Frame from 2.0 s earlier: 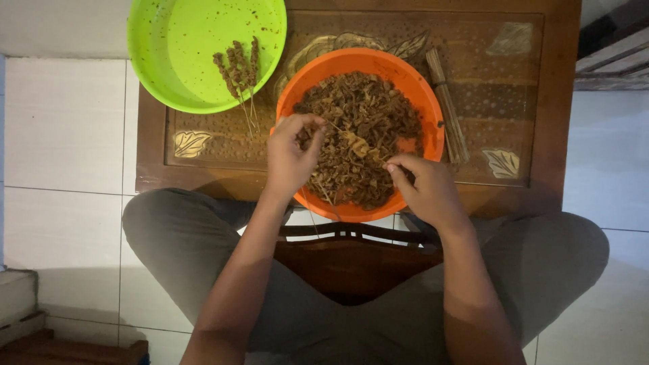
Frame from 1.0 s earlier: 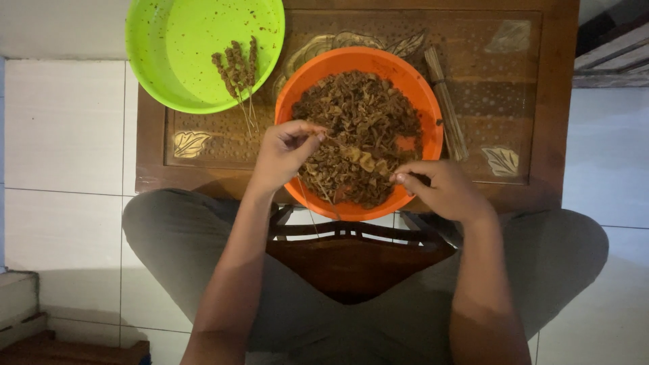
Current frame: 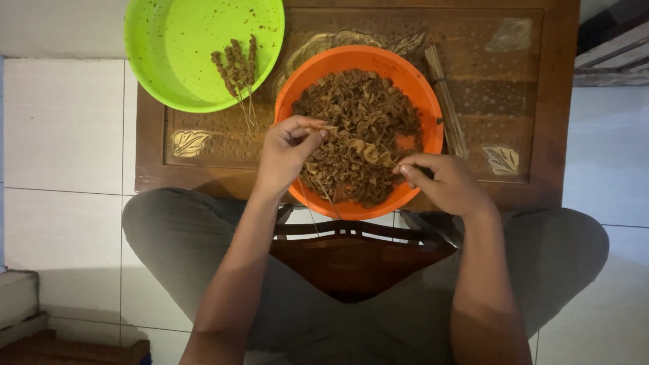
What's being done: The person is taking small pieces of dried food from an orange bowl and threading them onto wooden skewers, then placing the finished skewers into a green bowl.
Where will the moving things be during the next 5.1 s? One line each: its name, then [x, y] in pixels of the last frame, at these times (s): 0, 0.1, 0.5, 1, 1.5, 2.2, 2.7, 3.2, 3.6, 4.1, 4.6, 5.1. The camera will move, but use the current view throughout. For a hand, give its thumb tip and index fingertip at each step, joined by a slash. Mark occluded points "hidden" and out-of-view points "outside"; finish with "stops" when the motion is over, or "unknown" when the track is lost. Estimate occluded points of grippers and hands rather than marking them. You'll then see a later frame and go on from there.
wooden skewer loaded with food pieces: [369, 152] [370, 151] [372, 150] [373, 151] [376, 163] [379, 166] [378, 169] [388, 119] [339, 124] [323, 146] [315, 165] [315, 165]
left hand: [328, 134]/[327, 121] [328, 134]/[326, 122] [326, 135]/[330, 128] [331, 137]/[335, 130] [330, 136]/[338, 136] [330, 141]/[338, 145] [332, 149]/[341, 153] [318, 127]/[329, 109] [337, 132]/[337, 118] [288, 174]/[292, 158] [324, 210]/[328, 200] [360, 222]/[367, 211]
right hand: [403, 164]/[393, 170] [404, 164]/[394, 170] [405, 162]/[394, 167] [403, 163]/[393, 167] [411, 171]/[401, 174] [416, 177]/[406, 183] [415, 178]/[408, 189] [404, 145]/[392, 146] [351, 169]/[341, 163] [334, 171]/[331, 167] [362, 170]/[358, 173] [461, 127]/[474, 124]

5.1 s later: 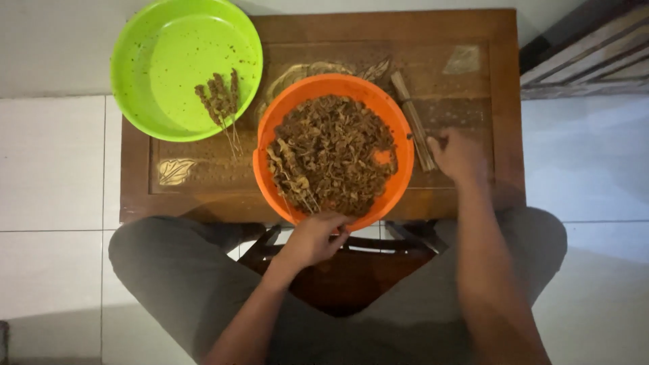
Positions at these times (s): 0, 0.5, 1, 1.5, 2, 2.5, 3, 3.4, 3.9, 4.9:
tied bundle of wooden skewers: [413, 121] [413, 121] [413, 121] [423, 115] [310, 140] [282, 124] [418, 153] [435, 145] stops
thin wooden skewer: hidden hidden hidden hidden hidden hidden hidden [496, 110] [451, 132] [375, 168]
left hand: [346, 235]/[352, 224] [347, 233]/[352, 223] [345, 233]/[351, 222] [348, 217]/[355, 204] [269, 118]/[299, 111] [229, 110]/[260, 101] [430, 130]/[407, 123] [476, 146]/[431, 120] [350, 165]/[353, 153] [327, 173]/[325, 163]
right hand: [430, 141]/[442, 137] [421, 152]/[427, 149] [430, 150]/[431, 155] [449, 142]/[447, 158] [346, 180]/[347, 184] [344, 197]/[344, 198] [528, 117]/[527, 123] [493, 113]/[493, 118] [384, 157]/[387, 157] [387, 143]/[372, 150]

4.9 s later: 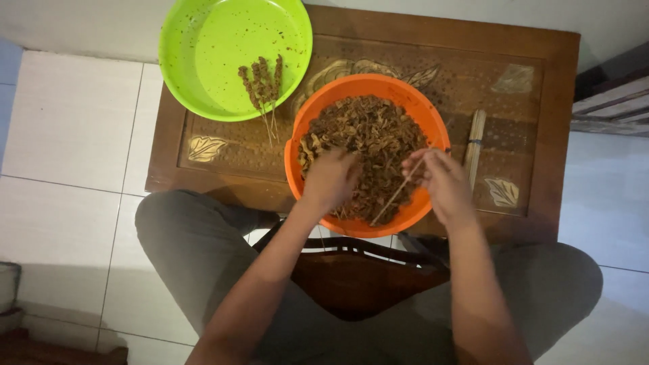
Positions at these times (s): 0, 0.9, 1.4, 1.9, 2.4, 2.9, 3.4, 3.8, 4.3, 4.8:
thin wooden skewer: [411, 176] [430, 169] [435, 171] [445, 164] [490, 156] [481, 160] [470, 159] [461, 162] [429, 178] [394, 184]
left hand: [358, 174]/[357, 163] [345, 144]/[347, 136] [360, 165]/[366, 160] [351, 139]/[349, 129] [401, 127]/[406, 122] [394, 130]/[387, 137] [344, 163]/[344, 159] [343, 176]/[348, 156] [358, 166]/[352, 148] [354, 159]/[353, 152]
right hand: [428, 153]/[411, 157] [434, 151]/[416, 149] [434, 150]/[416, 149] [442, 145]/[424, 144] [497, 133]/[483, 132] [486, 136]/[469, 134] [471, 139]/[455, 139] [461, 143]/[445, 144] [425, 168]/[410, 170] [394, 174]/[381, 178]

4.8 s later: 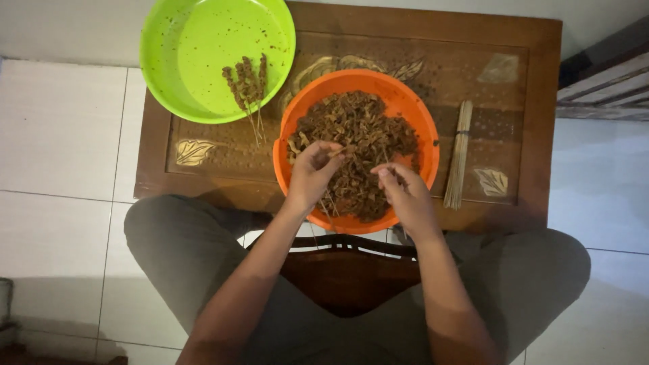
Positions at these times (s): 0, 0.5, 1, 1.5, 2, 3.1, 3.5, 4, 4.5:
thin wooden skewer: [383, 177] [380, 181] [376, 182] [378, 179] [374, 187] [375, 185] [379, 183] [383, 188] [385, 186]
small brown strip of dried food: [343, 151] [345, 148] [341, 149] [344, 147] [338, 147] [349, 158] [353, 160] [342, 159] [345, 159]
left hand: [342, 154]/[342, 148] [338, 154]/[344, 145] [344, 153]/[342, 146] [341, 155]/[342, 142] [335, 152]/[334, 145] [344, 158]/[349, 152] [352, 164]/[357, 157] [347, 167]/[349, 167] [348, 168]/[344, 156]
right hand: [382, 168]/[370, 173] [381, 171]/[369, 174] [374, 177]/[360, 181] [382, 172]/[370, 173] [373, 189]/[360, 199] [373, 181]/[377, 212] [376, 180]/[382, 210] [381, 186]/[372, 199] [381, 183]/[377, 201]

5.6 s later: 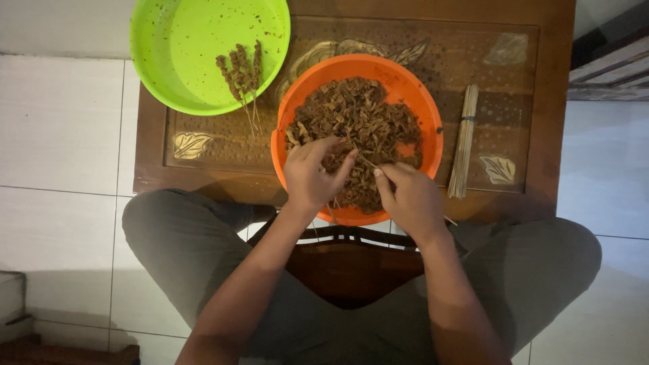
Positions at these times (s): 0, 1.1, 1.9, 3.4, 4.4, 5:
thin wooden skewer: [389, 175] [381, 178] [378, 177] [357, 180] [352, 178] [353, 174]
small brown strip of dried food: [350, 149] [342, 151] [337, 153] [343, 148] [335, 135] [334, 138]
left hand: [355, 150]/[342, 139] [344, 155]/[344, 149] [335, 153]/[337, 150] [342, 146]/[344, 144] [329, 137]/[335, 132] [331, 140]/[336, 142]
right hand: [377, 172]/[375, 181] [374, 171]/[369, 189] [371, 178]/[366, 187] [357, 181]/[343, 176] [351, 180]/[342, 194] [355, 180]/[341, 184]

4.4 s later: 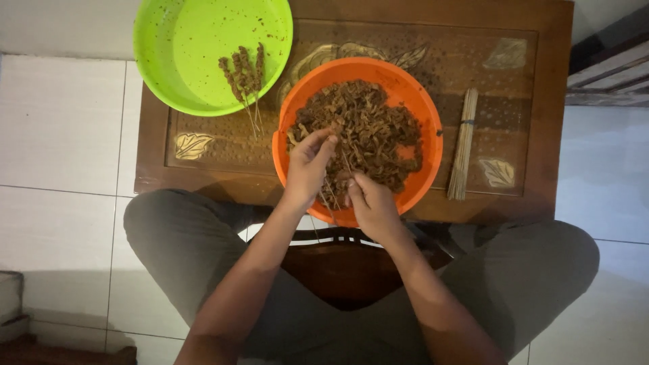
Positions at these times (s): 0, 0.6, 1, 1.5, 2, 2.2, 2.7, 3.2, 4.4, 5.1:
left hand: [331, 139]/[336, 134] [332, 142]/[337, 144] [331, 147]/[335, 149] [327, 139]/[336, 132] [322, 138]/[327, 136] [322, 139]/[327, 139] [331, 148]/[335, 148] [339, 153]/[344, 153] [336, 152]/[343, 150] [341, 153]/[342, 158]
right hand: [352, 181]/[343, 196] [356, 182]/[342, 186] [355, 183]/[342, 189] [355, 181]/[342, 194] [353, 182]/[339, 184] [352, 183]/[340, 192] [354, 183]/[347, 202] [359, 181]/[353, 202] [359, 181]/[347, 179] [359, 182]/[348, 170]

